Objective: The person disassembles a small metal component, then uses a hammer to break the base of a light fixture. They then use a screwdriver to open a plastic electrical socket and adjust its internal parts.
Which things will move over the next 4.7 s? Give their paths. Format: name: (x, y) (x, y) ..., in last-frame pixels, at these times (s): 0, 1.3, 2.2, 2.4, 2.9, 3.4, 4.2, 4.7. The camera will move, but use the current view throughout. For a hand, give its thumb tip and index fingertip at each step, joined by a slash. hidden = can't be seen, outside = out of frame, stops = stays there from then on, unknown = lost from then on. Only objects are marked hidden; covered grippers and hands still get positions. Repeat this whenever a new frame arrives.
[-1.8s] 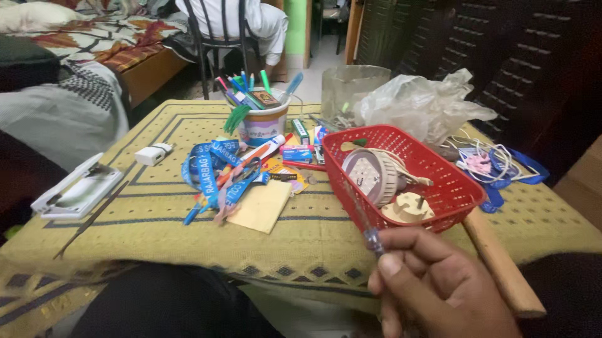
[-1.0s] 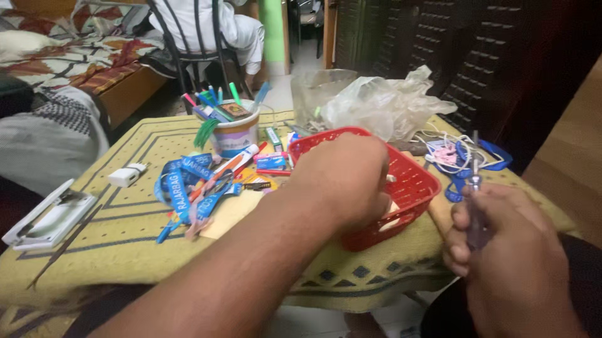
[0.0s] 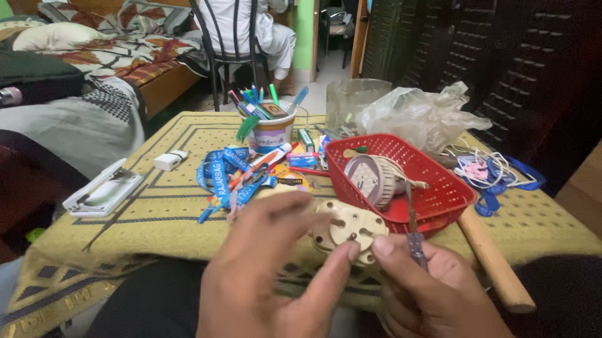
clear-handled tester screwdriver: (416, 246) (397, 240) (393, 222) (399, 227) (393, 247) (385, 277) (353, 249) (377, 231)
cream plastic multi-socket plug adapter: (349, 231) (304, 232) (304, 227) (302, 228) (305, 232) (305, 238) (306, 243) (294, 233)
left hand: (342, 256)/(315, 217) (300, 245)/(291, 214) (307, 246)/(295, 206) (310, 253)/(291, 205) (318, 262)/(295, 207) (314, 265)/(298, 212) (293, 234)/(306, 217) (260, 224)/(287, 213)
right hand: (385, 248)/(381, 260) (386, 243)/(394, 250) (377, 230)/(398, 249) (367, 231)/(383, 249) (371, 251)/(388, 274) (374, 264)/(357, 274) (358, 262)/(357, 248) (353, 232)/(364, 231)

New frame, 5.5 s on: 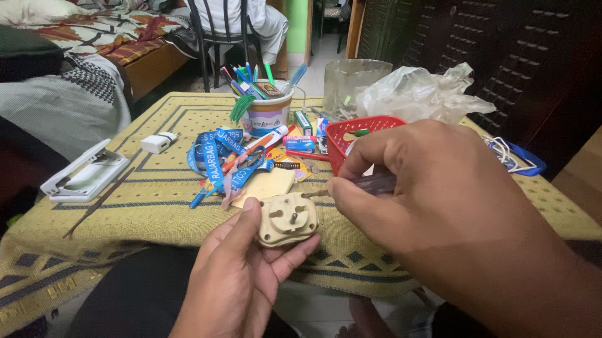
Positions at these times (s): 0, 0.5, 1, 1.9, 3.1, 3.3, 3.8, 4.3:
clear-handled tester screwdriver: (362, 185) (362, 187) (374, 194) (369, 181) (367, 184) (348, 196) (368, 198) (356, 206)
left hand: (246, 203)/(284, 191) (259, 205)/(289, 198) (259, 206)/(288, 196) (248, 200)/(284, 191) (256, 200)/(290, 199) (261, 201)/(292, 193) (267, 211)/(292, 201) (270, 209)/(293, 196)
right hand: (334, 185)/(355, 177) (341, 194)/(356, 185) (347, 192)/(373, 208) (359, 191)/(370, 179) (342, 181)/(359, 185) (356, 188)/(391, 220) (348, 205)/(363, 209) (360, 201)/(382, 217)

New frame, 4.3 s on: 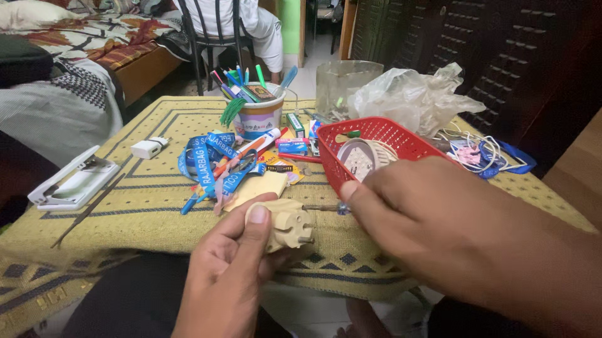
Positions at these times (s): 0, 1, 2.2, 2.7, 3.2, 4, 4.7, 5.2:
clear-handled tester screwdriver: (346, 208) (387, 187) (358, 212) (344, 215) (323, 255) (309, 263) (329, 283) (310, 275)
cream plastic multi-socket plug adapter: (285, 226) (274, 224) (269, 220) (273, 222) (279, 227) (282, 234) (267, 246) (267, 259)
left hand: (260, 213)/(284, 199) (234, 207)/(269, 196) (224, 204)/(266, 196) (235, 203)/(274, 200) (254, 213)/(279, 198) (261, 214)/(291, 205) (243, 215)/(276, 196) (250, 221)/(277, 216)
right hand: (349, 204)/(372, 219) (359, 196)/(378, 209) (344, 225)/(360, 224) (326, 232)/(352, 229) (329, 260)/(338, 282) (315, 301)/(322, 288) (319, 260)/(316, 283) (305, 286)/(308, 276)

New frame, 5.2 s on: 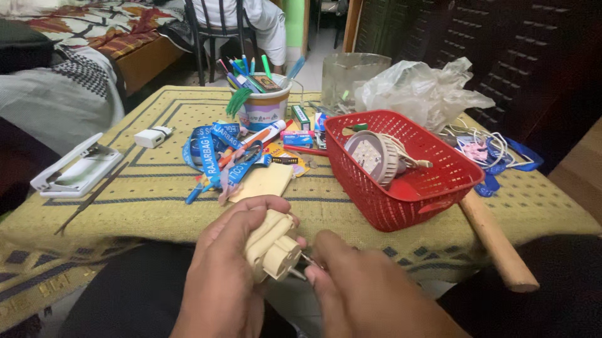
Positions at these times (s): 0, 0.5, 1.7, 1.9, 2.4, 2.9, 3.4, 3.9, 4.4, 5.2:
clear-handled tester screwdriver: (316, 264) (315, 263) (311, 252) (333, 260) (336, 277) (311, 256) (307, 264) (357, 287) (349, 288) (319, 267)
left hand: (257, 209)/(284, 205) (260, 213)/(292, 211) (248, 214)/(284, 211) (250, 211)/(286, 206) (243, 205)/(278, 199) (247, 205)/(286, 201) (254, 214)/(288, 214) (255, 209)/(290, 210) (261, 214)/(298, 208) (262, 214)/(295, 217)
right hand: (311, 274)/(314, 264) (328, 266)/(336, 262) (328, 286)/(337, 266) (322, 269)/(325, 254) (327, 250)/(322, 290) (316, 259)/(319, 292) (320, 275)/(330, 266) (347, 270)/(339, 275) (347, 270)/(336, 290) (335, 288)/(342, 267)

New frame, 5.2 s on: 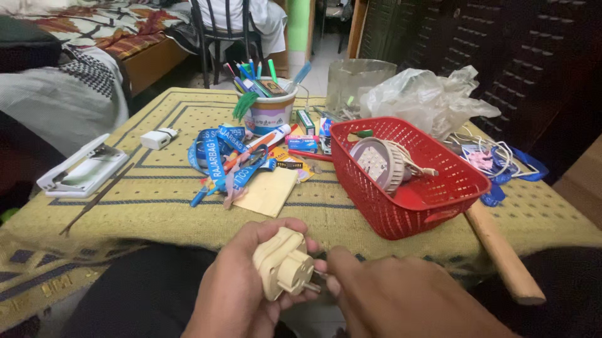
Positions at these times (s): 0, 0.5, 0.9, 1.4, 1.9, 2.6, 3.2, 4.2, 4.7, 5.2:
clear-handled tester screwdriver: (323, 275) (343, 277) (328, 261) (303, 254) (330, 269) (339, 255) (335, 222) (330, 201) stops
cream plastic multi-socket plug adapter: (283, 264) (260, 248) (256, 239) (252, 239) (253, 242) (261, 249) (240, 236) (239, 234) (242, 236) (243, 238)
left hand: (266, 220)/(300, 224) (241, 213)/(276, 207) (236, 206)/(267, 200) (229, 207)/(260, 202) (232, 209)/(264, 203) (241, 207)/(275, 207) (222, 216)/(253, 200) (218, 206)/(264, 191) (223, 207)/(270, 189) (227, 206)/(271, 190)
right hand: (339, 297)/(346, 276) (340, 255)/(347, 286) (328, 247)/(325, 274) (312, 267)/(320, 252) (332, 251)/(323, 285) (332, 273)/(342, 257) (346, 226)/(362, 226) (338, 189)/(350, 182) (333, 197)/(346, 190) (310, 212)/(328, 187)

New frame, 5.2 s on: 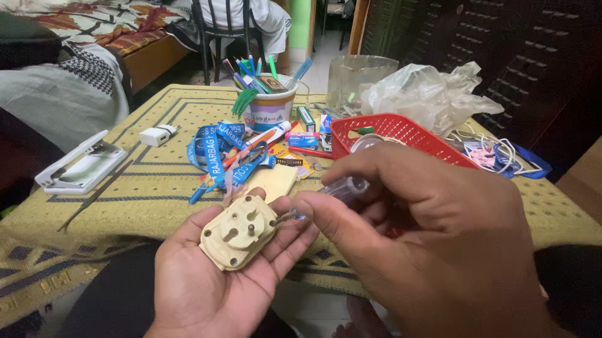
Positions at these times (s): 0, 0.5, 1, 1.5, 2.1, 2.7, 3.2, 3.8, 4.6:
clear-handled tester screwdriver: (325, 198) (320, 198) (309, 189) (297, 185) (299, 176) (298, 177) (298, 182) (296, 179) (299, 174)
left hand: (224, 201)/(269, 184) (221, 199)/(265, 183) (222, 201)/(274, 182) (221, 207)/(270, 182) (220, 210)/(271, 186) stops
right hand: (306, 207)/(325, 181) (313, 209)/(318, 156) (322, 189)/(337, 142) (318, 162)/(323, 140) (319, 157)/(322, 125) (313, 155)/(318, 115) (307, 161)/(315, 132) (308, 164)/(315, 139) (313, 160)/(311, 129)

